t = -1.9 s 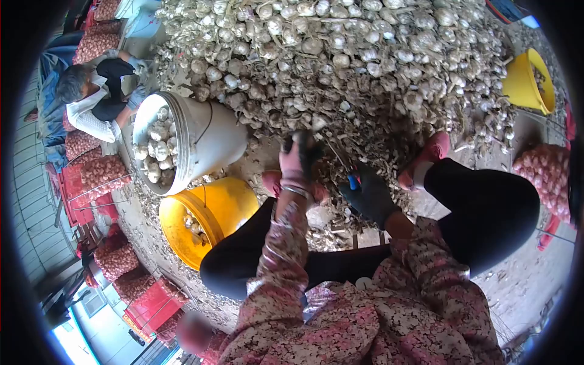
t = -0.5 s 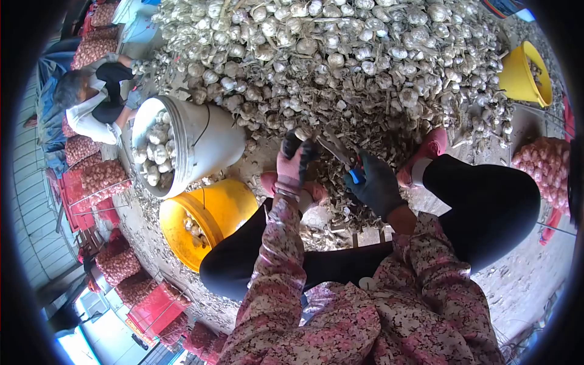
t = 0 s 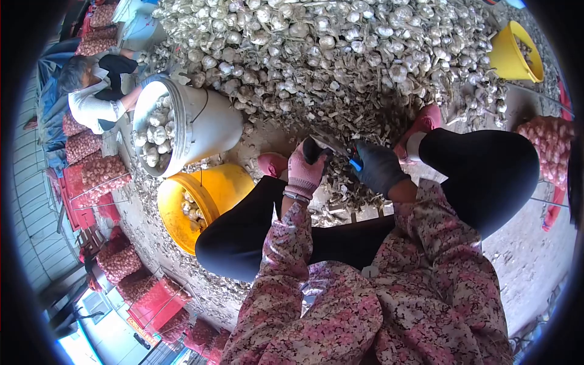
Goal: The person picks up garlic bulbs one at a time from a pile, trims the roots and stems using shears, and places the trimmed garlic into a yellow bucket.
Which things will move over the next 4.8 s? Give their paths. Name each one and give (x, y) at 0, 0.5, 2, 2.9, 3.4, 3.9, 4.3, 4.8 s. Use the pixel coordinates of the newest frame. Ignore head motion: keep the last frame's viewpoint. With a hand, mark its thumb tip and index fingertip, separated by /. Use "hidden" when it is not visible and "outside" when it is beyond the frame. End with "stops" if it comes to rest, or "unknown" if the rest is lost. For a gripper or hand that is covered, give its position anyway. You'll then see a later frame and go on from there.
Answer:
shears with blue and red handles: (345, 155) (358, 137) (342, 153) (346, 164) (358, 156) (347, 151) (353, 132) (357, 129)
garlic bulb: hidden hidden (312, 141) (316, 157) (291, 144) (306, 147) hidden hidden
left hand: (324, 156)/(317, 139) (229, 136)/(214, 127) (322, 153)/(308, 131) (325, 159)/(319, 154) (283, 142)/(297, 136) (303, 149)/(310, 142) (251, 100)/(257, 96) (289, 80)/(295, 83)
right hand: (353, 166)/(359, 148) (348, 142)/(347, 152) (356, 167)/(361, 135) (359, 169)/(362, 160) (351, 170)/(359, 161) (340, 166)/(348, 168) (348, 133)/(344, 142) (347, 131)/(346, 139)

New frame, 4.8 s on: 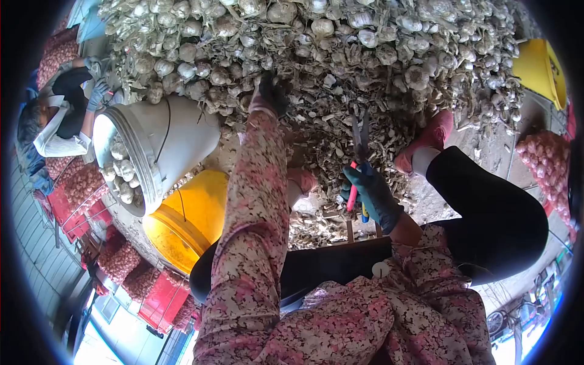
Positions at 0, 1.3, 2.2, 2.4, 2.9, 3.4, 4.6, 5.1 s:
shears with blue and red handles: (361, 160) hidden (330, 202) (330, 197) (315, 195) (346, 180) (347, 189) (347, 216)
garlic bulb: hidden (345, 198) (271, 201) (288, 195) (262, 194) hidden hidden hidden
garlic bulb: hidden hidden hidden hidden hidden hidden (317, 188) (287, 189)
left hand: (271, 74)/(279, 76) (348, 216)/(337, 188) (265, 208)/(280, 201) (277, 200)/(294, 196) (245, 203)/(257, 190) (233, 126)/(231, 119) (329, 198)/(325, 175) (303, 198)/(297, 182)
right hand: (350, 167)/(347, 167) (353, 192)/(363, 178) (326, 227)/(327, 204) (325, 222)/(326, 199) (314, 210)/(316, 209) (343, 173)/(334, 184) (345, 203)/(354, 192) (350, 228)/(364, 199)

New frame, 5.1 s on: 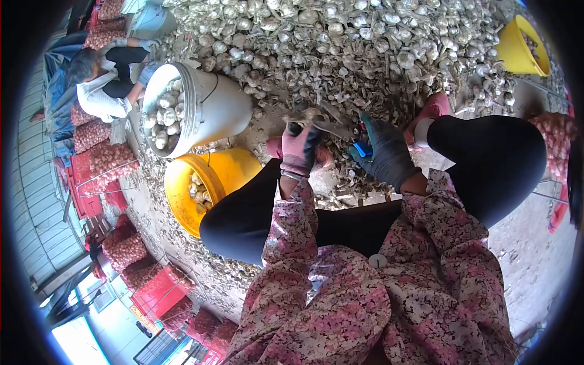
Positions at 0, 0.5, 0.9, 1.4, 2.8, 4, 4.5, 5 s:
shears with blue and red handles: (351, 134) (371, 123) (374, 119) (356, 121) (351, 149) (361, 127) (358, 119) (347, 116)
garlic bulb: (304, 119) (250, 126) hidden hidden hidden hidden hidden hidden
garlic bulb: hidden hidden hidden (320, 109) (323, 139) hidden hidden hidden
left hand: (317, 125)/(313, 116) (269, 128)/(260, 120) (321, 120)/(315, 118) (327, 116)/(316, 101) (330, 144)/(321, 133) (191, 117)/(196, 104) (251, 70)/(243, 78) (313, 103)/(295, 88)
right hand: (355, 149)/(364, 117) (361, 138)/(368, 138) (365, 121)/(364, 131) (361, 132)/(371, 109) (361, 159)/(366, 146) (351, 138)/(356, 145) (348, 128)/(350, 131) (351, 129)/(361, 96)

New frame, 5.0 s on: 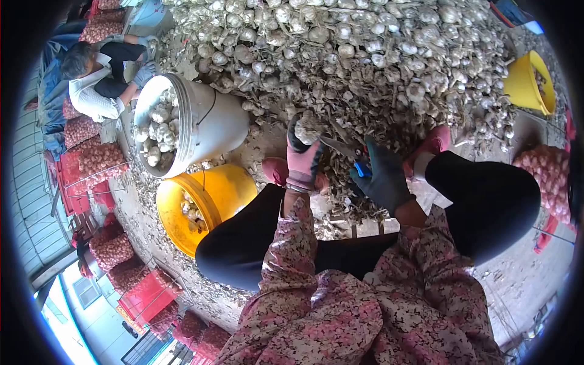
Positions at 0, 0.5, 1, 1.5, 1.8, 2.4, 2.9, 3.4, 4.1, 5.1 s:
shears with blue and red handles: (354, 158) (356, 185) (371, 173) (362, 188) (356, 186) (365, 164) (375, 154) (357, 149) (359, 153) (357, 199)
garlic bulb: (308, 129) (332, 166) (340, 166) (321, 168) (321, 164) (334, 177) hidden hidden hidden hidden
left hand: (319, 137)/(301, 118) (341, 179)/(320, 149) (343, 181)/(332, 153) (310, 175)/(324, 166) (313, 173)/(322, 163) (340, 192)/(329, 159) (275, 127)/(274, 118) (299, 120)/(295, 116) (297, 107)/(303, 105) (357, 214)/(352, 185)
right hand: (357, 171)/(370, 138) (356, 202)/(367, 179) (368, 181)/(376, 172) (353, 206)/(356, 186) (352, 203)/(354, 190) (349, 178)/(349, 172) (364, 156)/(364, 162) (350, 162)/(355, 163) (350, 164)/(356, 161) (358, 215)/(369, 192)

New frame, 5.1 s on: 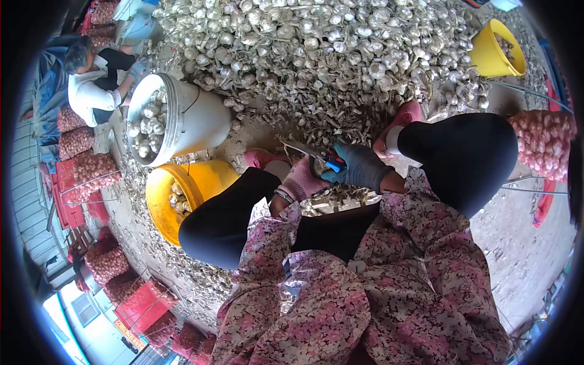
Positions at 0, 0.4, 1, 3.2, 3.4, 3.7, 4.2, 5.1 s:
shears with blue and red handles: (324, 159) (343, 129) (315, 155) (328, 121) (321, 121) (319, 134) (326, 147) (335, 140)
garlic bulb: (318, 167) (311, 159) (287, 143) hidden hidden hidden hidden hidden
garlic bulb: hidden hidden hidden (262, 86) (269, 90) (290, 123) (299, 136) (276, 127)
left hand: (329, 180)/(322, 153) (307, 167)/(321, 163) (300, 153)/(277, 135) (269, 88)/(260, 81) (280, 98)/(278, 96) (299, 132)/(288, 113) (308, 145)/(295, 134) (284, 131)/(284, 121)
right hand: (326, 173)/(335, 153) (332, 146)/(339, 134) (320, 169)/(327, 135) (321, 125)/(320, 133) (317, 132)/(331, 113) (325, 146)/(331, 114) (333, 158)/(337, 144) (325, 150)/(328, 156)

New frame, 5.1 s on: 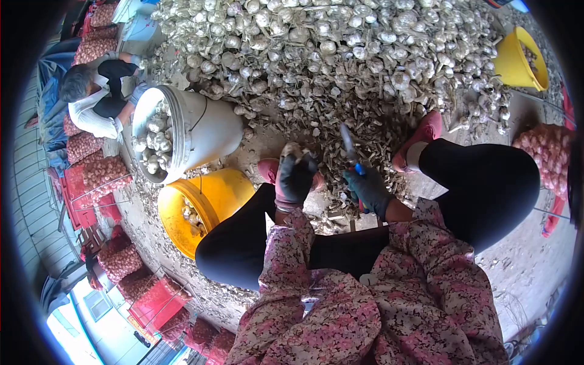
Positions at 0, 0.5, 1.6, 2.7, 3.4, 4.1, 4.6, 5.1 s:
shears with blue and red handles: (355, 162) (354, 153) (349, 176) (341, 178) (352, 179) (334, 183) (349, 165) (347, 155)
garlic bulb: hidden hidden (319, 165) (313, 167) (323, 175) (307, 181) (295, 182) hidden
left hand: (302, 158)/(302, 145) (289, 101)/(280, 109) (326, 176)/(315, 153) (323, 177)/(311, 157) (330, 187)/(325, 173) (316, 176)/(302, 157) (289, 172)/(290, 161) (226, 149)/(222, 141)
right hand: (344, 174)/(347, 179) (343, 156)/(343, 158) (360, 185)/(360, 155) (348, 191)/(351, 157) (366, 190)/(366, 173) (335, 192)/(343, 163) (340, 178)/(346, 180) (337, 160)/(342, 165)

